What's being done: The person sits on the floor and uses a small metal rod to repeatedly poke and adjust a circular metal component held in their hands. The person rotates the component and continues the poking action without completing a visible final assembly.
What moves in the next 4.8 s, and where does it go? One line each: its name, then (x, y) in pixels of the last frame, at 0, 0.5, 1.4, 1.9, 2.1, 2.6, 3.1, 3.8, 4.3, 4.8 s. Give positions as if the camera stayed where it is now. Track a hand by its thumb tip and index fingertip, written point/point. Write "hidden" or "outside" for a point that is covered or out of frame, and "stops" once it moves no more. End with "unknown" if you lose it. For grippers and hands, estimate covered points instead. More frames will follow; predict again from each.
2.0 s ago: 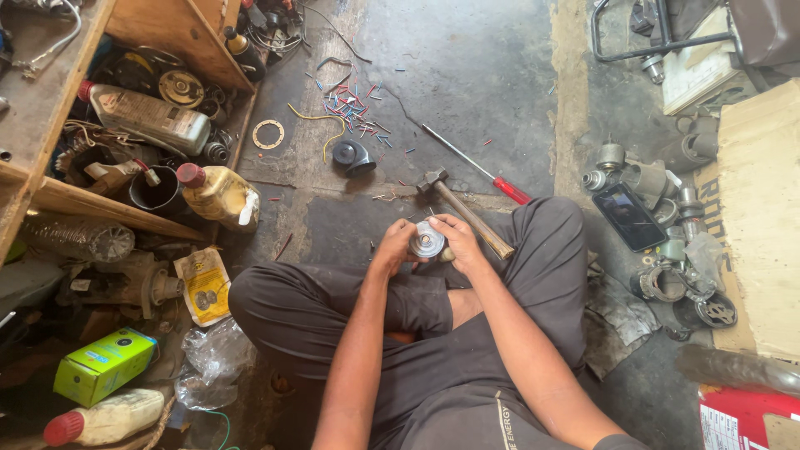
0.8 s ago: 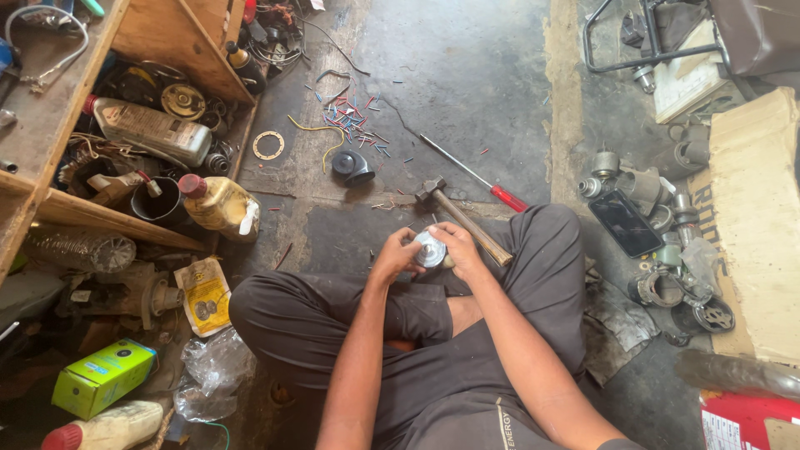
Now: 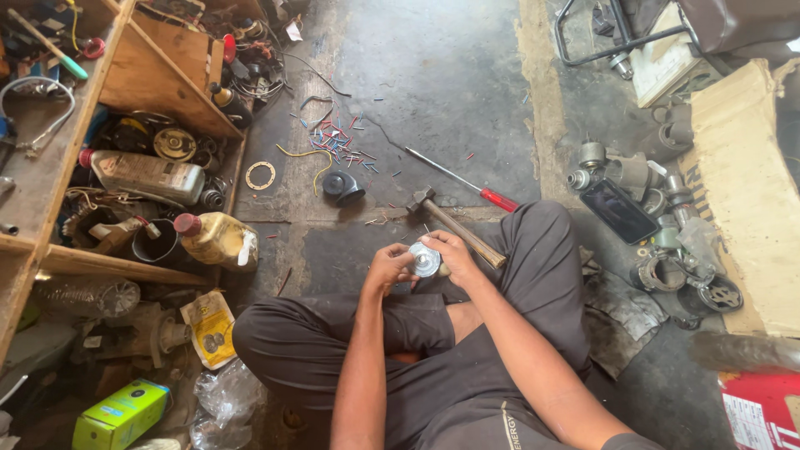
left hand: (412, 255)/(414, 252) (411, 254)/(415, 250) (411, 250)/(414, 250) (411, 253)/(418, 238) (411, 254)/(417, 233) (410, 260)/(415, 231) (412, 243)/(421, 233) stops

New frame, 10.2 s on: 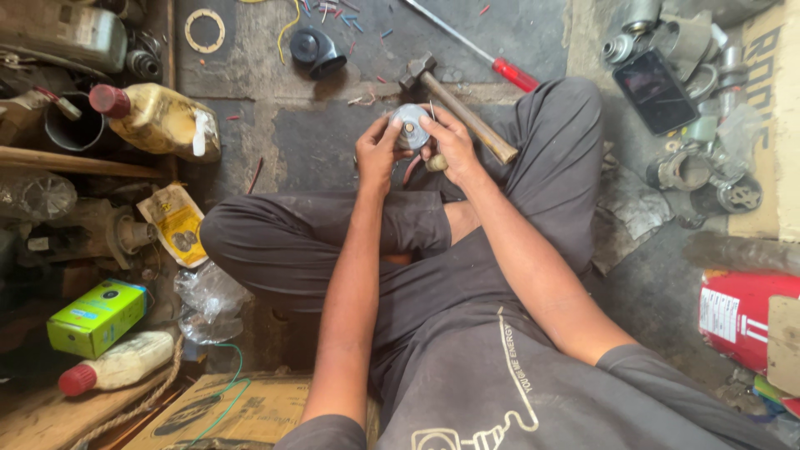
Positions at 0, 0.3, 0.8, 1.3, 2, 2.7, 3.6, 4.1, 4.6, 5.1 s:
left hand: (397, 120)/(400, 112) (395, 121)/(400, 112) (398, 125)/(398, 104) (394, 117)/(397, 102) (390, 121)/(398, 107) (395, 127)/(402, 109) (396, 121)/(384, 98) (401, 128)/(395, 119) (395, 128)/(389, 129) (401, 118)/(389, 121)

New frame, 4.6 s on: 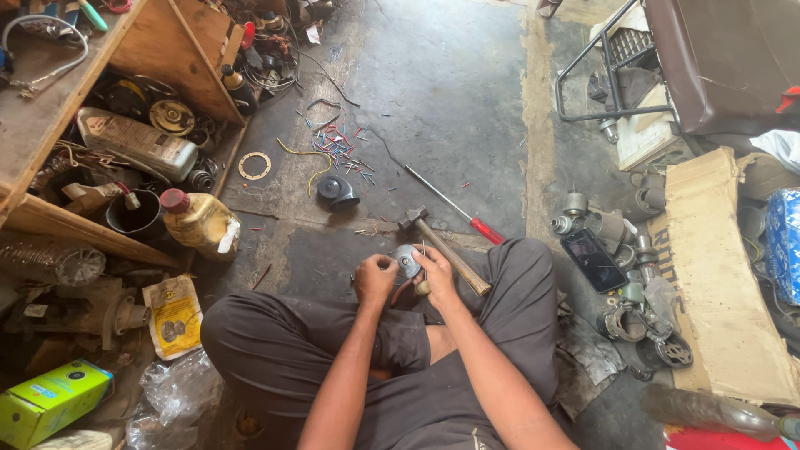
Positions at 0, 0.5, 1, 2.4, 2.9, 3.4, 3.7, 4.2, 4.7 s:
left hand: (395, 261)/(390, 262) (400, 255)/(390, 256) (389, 252)/(394, 254) (397, 252)/(402, 243) (387, 253)/(395, 241) (387, 253)/(395, 240) (385, 256)/(397, 239) (392, 257)/(401, 240) (390, 258)/(403, 243)

